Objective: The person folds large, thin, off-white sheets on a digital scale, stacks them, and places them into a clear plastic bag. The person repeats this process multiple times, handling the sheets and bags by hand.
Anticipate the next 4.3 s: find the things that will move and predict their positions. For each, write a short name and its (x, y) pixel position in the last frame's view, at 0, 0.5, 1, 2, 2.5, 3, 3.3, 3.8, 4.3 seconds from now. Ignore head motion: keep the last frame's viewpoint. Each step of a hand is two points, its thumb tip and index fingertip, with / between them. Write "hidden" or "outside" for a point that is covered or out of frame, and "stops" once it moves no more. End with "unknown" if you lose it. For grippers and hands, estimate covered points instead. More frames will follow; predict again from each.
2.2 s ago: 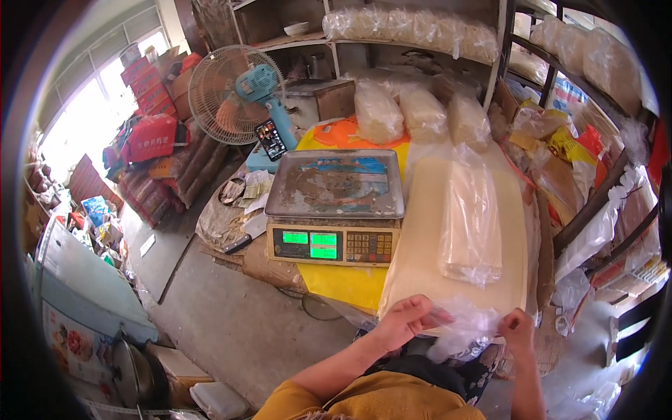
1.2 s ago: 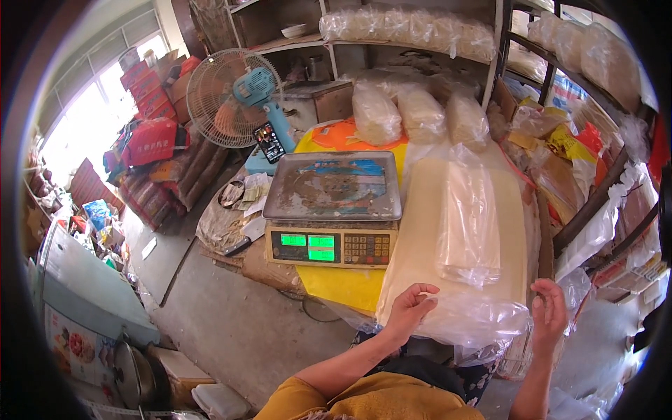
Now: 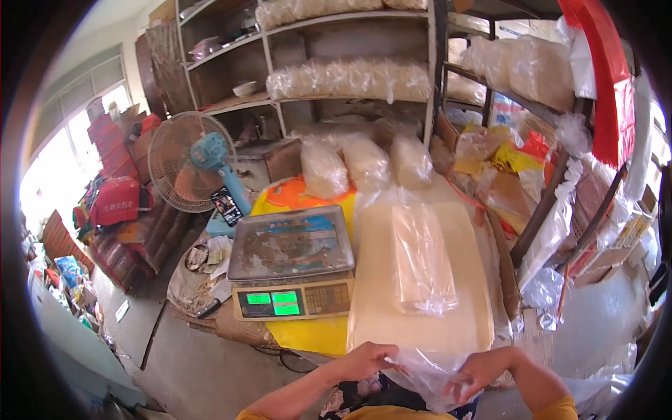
clear plastic bag: (428, 376) (426, 390) (433, 297) (455, 315) (483, 299) (444, 217) (458, 256) (476, 225) (424, 259)
wrapped bundle of folded off-white sheets: (422, 255) (422, 255) (422, 255) (427, 271) (472, 298) (436, 232) (452, 251) (472, 233) (419, 256)
left hand: (397, 363)/(395, 367) (357, 368)/(357, 371) (395, 293)/(391, 297) (414, 313)/(410, 307) (436, 335)/(440, 315) (386, 243)/(388, 239) (410, 287)/(412, 282) (466, 181)/(473, 176) (420, 319)/(419, 312)
right hand: (461, 401)/(444, 396) (488, 353)/(481, 365) (457, 290)/(454, 287) (480, 294)/(476, 287) (505, 297)/(493, 281) (463, 267)/(456, 258) (452, 294)/(450, 295) (507, 259)/(508, 249) (452, 348)/(455, 345)

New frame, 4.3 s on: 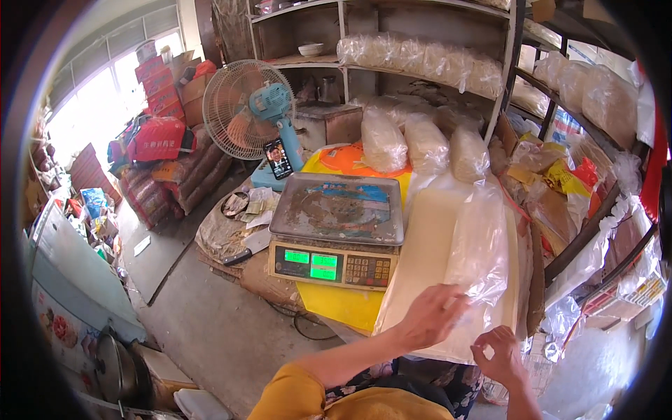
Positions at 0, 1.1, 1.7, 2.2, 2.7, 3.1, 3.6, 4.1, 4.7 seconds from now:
clear plastic bag: (479, 252) (473, 270) (474, 272) (474, 270) (473, 267) (474, 270) (476, 268) (424, 242) (373, 215)
wrapped bundle of folded off-white sheets: (479, 248) (473, 266) (475, 269) (474, 268) (473, 265) (474, 268) (476, 268) (424, 242) (373, 215)
left hand: (461, 312)/(462, 304) (455, 343)/(457, 347) (428, 309)/(433, 305) (473, 343)/(483, 332) (471, 333)/(467, 329) (465, 339)/(465, 335) (458, 297)/(446, 295) (420, 281)/(411, 268) (386, 295)/(377, 287)
right hand: (476, 348)/(480, 346) (483, 343)/(486, 341) (506, 341)/(506, 342) (476, 345)/(473, 338) (477, 336)/(479, 330) (476, 343)/(478, 339) (505, 306)/(509, 293) (457, 276)/(455, 258) (465, 285)/(473, 269)

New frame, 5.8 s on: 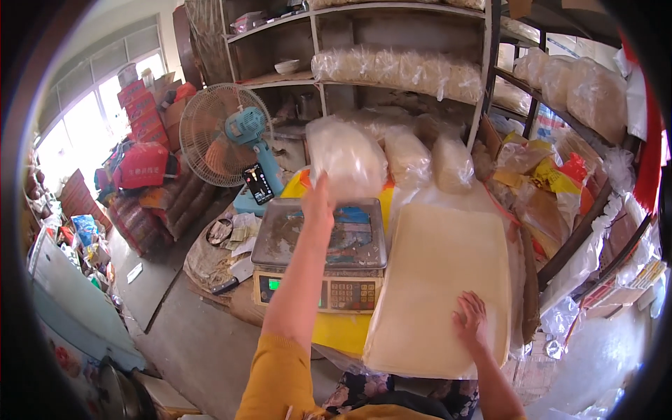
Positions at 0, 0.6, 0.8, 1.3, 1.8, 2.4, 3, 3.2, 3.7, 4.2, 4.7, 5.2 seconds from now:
clear plastic bag: (346, 157) (333, 168) stops
wrapped bundle of folded off-white sheets: (346, 157) (333, 168) stops
large thin off-white sheet: (443, 286) (443, 286) (443, 286) (447, 289) (482, 258) (456, 299) (456, 307) (456, 293) (449, 298) (434, 311) (443, 305) (445, 307)
left hand: (323, 176)/(324, 178) (367, 326)/(361, 305) (373, 352)/(367, 324) (392, 356)/(401, 347) (425, 344)/(420, 318) (412, 343)/(413, 316) (391, 318)/(389, 311) (420, 319)/(420, 295) (407, 331)/(416, 318) (390, 314)/(363, 284) (425, 334)/(422, 303) (409, 309)/(401, 287)
right hand: (458, 315)/(462, 301) (459, 313)/(461, 300) (428, 340)/(425, 334) (435, 334)/(442, 320) (509, 261)/(517, 264) (471, 375)/(457, 361) (510, 340)/(513, 328) (504, 315)/(510, 303) (478, 334)/(485, 315) (473, 352)/(469, 335) (476, 332)/(490, 315) (490, 329)/(493, 327)

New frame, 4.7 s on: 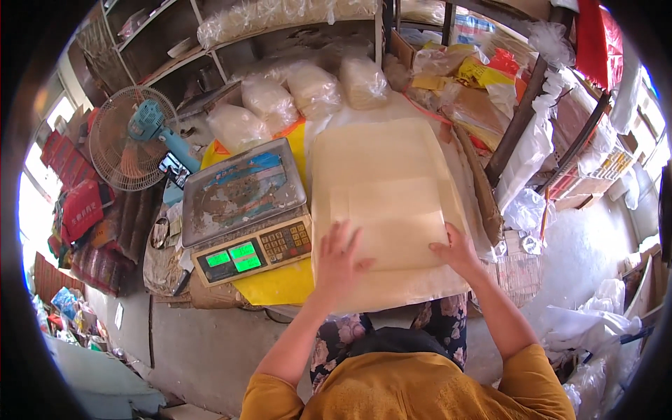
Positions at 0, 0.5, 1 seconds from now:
left hand: (374, 262)/(357, 230) (347, 240)/(332, 220) (373, 224)/(342, 199)
right hand: (431, 245)/(442, 223) (445, 238)/(449, 235) (425, 227)/(426, 204)

